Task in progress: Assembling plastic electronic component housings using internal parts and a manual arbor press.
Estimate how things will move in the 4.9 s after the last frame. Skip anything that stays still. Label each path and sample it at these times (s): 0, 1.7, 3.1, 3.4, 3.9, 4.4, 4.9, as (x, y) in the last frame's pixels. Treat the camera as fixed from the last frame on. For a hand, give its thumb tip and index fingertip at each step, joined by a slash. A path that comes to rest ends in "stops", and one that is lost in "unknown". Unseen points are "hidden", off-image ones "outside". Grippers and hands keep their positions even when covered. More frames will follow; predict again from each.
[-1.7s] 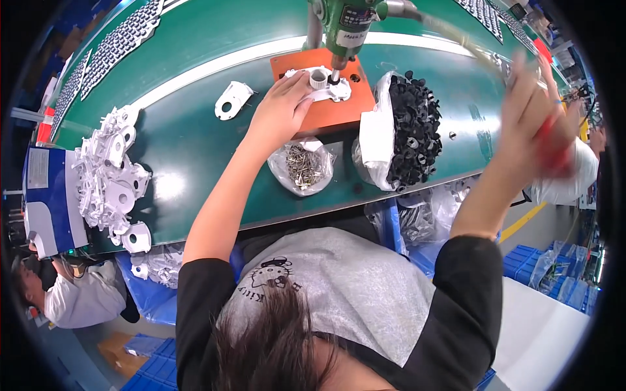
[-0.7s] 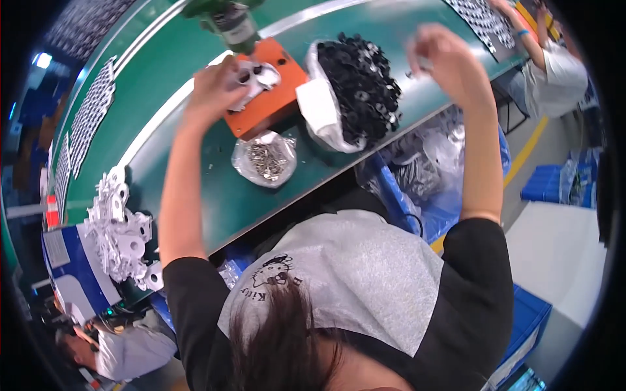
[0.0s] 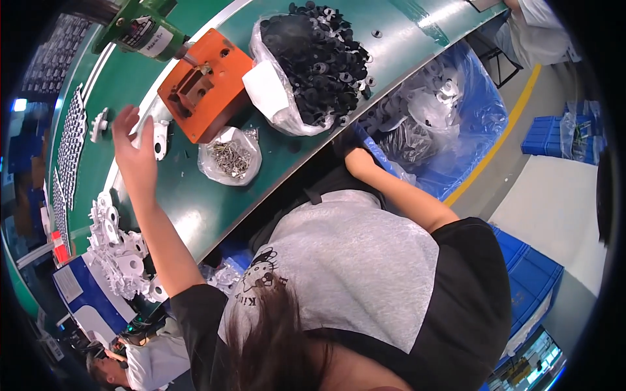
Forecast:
plastic bag of black parts: (308, 70) (302, 70) (296, 58) (291, 48) (308, 52) (301, 51) (293, 45)
left hand: (147, 118)/(132, 107) (247, 98)/(239, 65) (310, 113)/(320, 79) (318, 88)/(319, 57) (325, 31)/(302, 6) (287, 8)/(273, 9) (280, 2)/outside
right hand: (349, 157)/(350, 158) (313, 76)/(313, 37) (325, 117)/(332, 62) (340, 71)/(342, 29) (365, 34)/(373, 31) (327, 40)/(330, 30) (334, 28)/(334, 9)

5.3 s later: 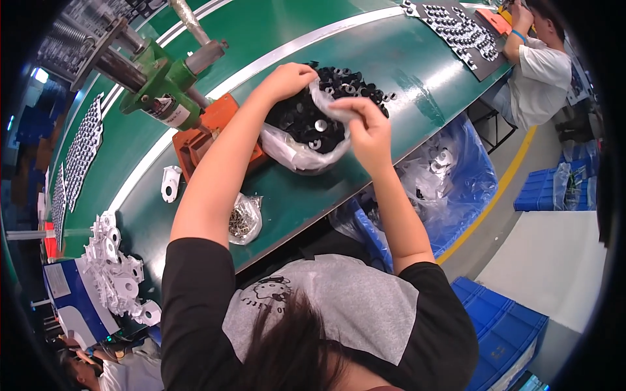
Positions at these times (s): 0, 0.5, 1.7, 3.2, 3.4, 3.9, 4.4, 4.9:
handful of black plastic parts: (350, 84) (350, 84) (350, 84) (341, 76) (341, 77) (345, 82) (348, 76) (341, 74)
left hand: (314, 75)/(311, 71) (298, 86)/(285, 69) (291, 80)/(302, 75) (334, 69)/(307, 51) (330, 62)/(303, 47) (345, 62)/(325, 54) (346, 58)/(333, 53) (340, 57)/(336, 57)
right hand: (352, 122)/(337, 106) (348, 124)/(360, 80) (324, 88)/(312, 80) (335, 108)/(352, 66) (335, 107)/(351, 66) (334, 105)/(352, 62) (333, 100)/(352, 59) (336, 86)/(344, 57)

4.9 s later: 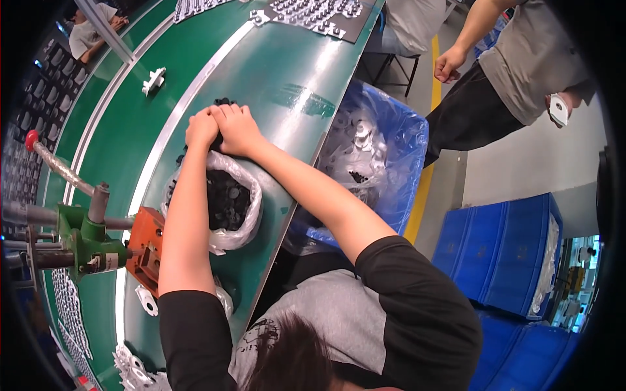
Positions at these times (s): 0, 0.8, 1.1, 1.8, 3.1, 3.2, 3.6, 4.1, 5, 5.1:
handful of black plastic parts: (218, 127) (200, 108) (187, 175) hidden hidden hidden hidden hidden hidden hidden
handful of black plastic parts: hidden hidden (226, 124) (226, 124) (209, 128) (208, 128) (204, 111) (196, 174) hidden hidden
left hand: (213, 108)/(212, 108) (198, 78)/(196, 91) (176, 137)/(187, 143) (159, 147)/(154, 146) (200, 128)/(201, 132) (200, 128)/(203, 134) (194, 106)/(196, 116) (183, 174)/(189, 176) (196, 118)/(192, 111) (191, 117)/(186, 109)
right hand: (222, 137)/(213, 109) (196, 122)/(197, 80) (196, 180)/(173, 139) (260, 152)/(247, 106) (204, 131)/(197, 125) (204, 129)/(199, 125) (190, 118)/(196, 108) (186, 179)/(184, 167) (204, 121)/(193, 105) (200, 122)/(194, 112)

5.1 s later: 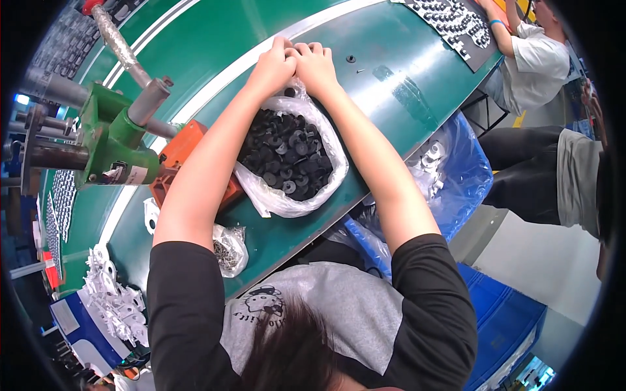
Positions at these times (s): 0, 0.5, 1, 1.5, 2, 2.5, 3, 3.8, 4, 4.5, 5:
handful of black plastic parts: (294, 59) (308, 64) (260, 117) hidden hidden hidden hidden hidden hidden hidden hidden
handful of black plastic parts: hidden hidden (312, 77) (324, 75) (319, 71) (316, 82) (322, 79) (329, 81) (313, 81) (232, 132) (235, 143)
left hand: (290, 55)/(287, 44) (262, 57)/(264, 58) (267, 57)/(258, 47) (286, 70)/(286, 57) (259, 79)/(253, 67) (243, 81)/(238, 73) (246, 112)/(247, 102) (177, 298)/(182, 293) (178, 299)/(182, 293) (193, 292)/(197, 283) (220, 322)/(224, 314)
right hand: (294, 64)/(291, 51) (300, 60)/(309, 58) (253, 111)/(258, 102) (301, 85)/(310, 51) (303, 76)/(310, 71) (300, 78)/(311, 81) (309, 74)/(318, 77) (306, 77)/(315, 68) (301, 80)/(307, 79) (230, 133)/(234, 123) (223, 147)/(223, 135)

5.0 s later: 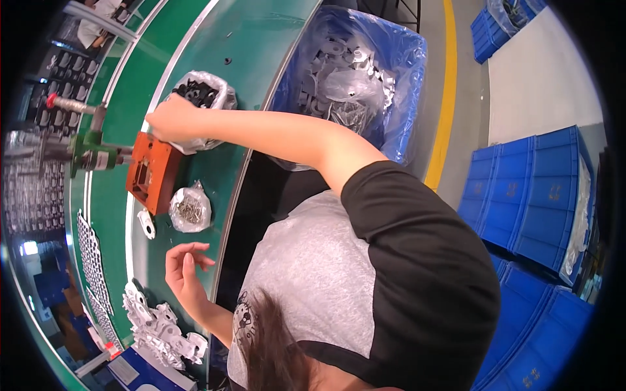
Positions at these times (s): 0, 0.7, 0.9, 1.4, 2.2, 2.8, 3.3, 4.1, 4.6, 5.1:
crumpled clear plastic bag with label: (347, 101) (347, 101) (364, 109) (355, 127) (351, 122) stops
bunch of white plastic housings: (347, 57) (347, 57) (347, 57) (347, 57) (345, 70) (343, 72) (345, 68) (342, 74) (341, 74) (365, 43)
left hand: (186, 252)/(191, 245) (278, 207)/(283, 206) (303, 163)/(307, 164) (308, 111)/(301, 110) (301, 108)/(298, 114) (303, 98)/(305, 107) (306, 81)/(312, 87) (307, 76)/(317, 80) (317, 71)/(328, 80) (348, 30)/(351, 36)
right hand: (159, 130)/(158, 124) (365, 58)/(368, 53) (359, 100)/(365, 94) (356, 127)/(359, 130) (365, 94)/(384, 98) (378, 88)/(375, 92) (382, 79)/(374, 80) (371, 65)/(363, 69) (353, 69)/(358, 66) (386, 27)/(388, 20)

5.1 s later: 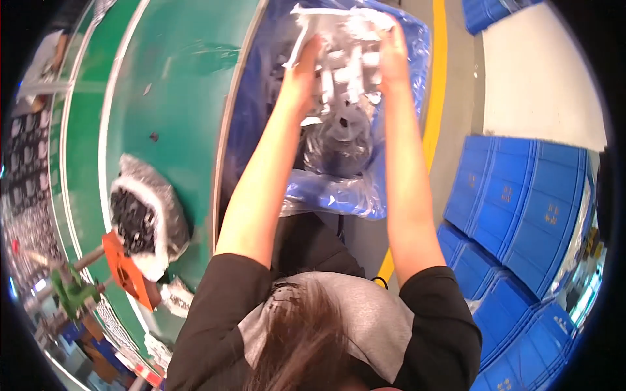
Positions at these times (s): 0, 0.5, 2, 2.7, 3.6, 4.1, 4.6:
bunch of white plastic housings: (342, 57) (163, 47) (173, 62) stops
bunch of white plastic housings: hidden (316, 66) (330, 70) (324, 80) (318, 88) (363, 58) outside
left hand: (315, 40)/(321, 41) (113, 27)/(132, 18) (302, 79)/(275, 78) (300, 67)/(284, 69) (288, 60)/(301, 69) (355, 50)/(333, 34) (127, 3)/(99, 8)
right hand: (375, 26)/(377, 13) outside (361, 51)/(374, 51) (347, 60)/(372, 59) (336, 64)/(342, 60) (366, 60)/(381, 49) outside

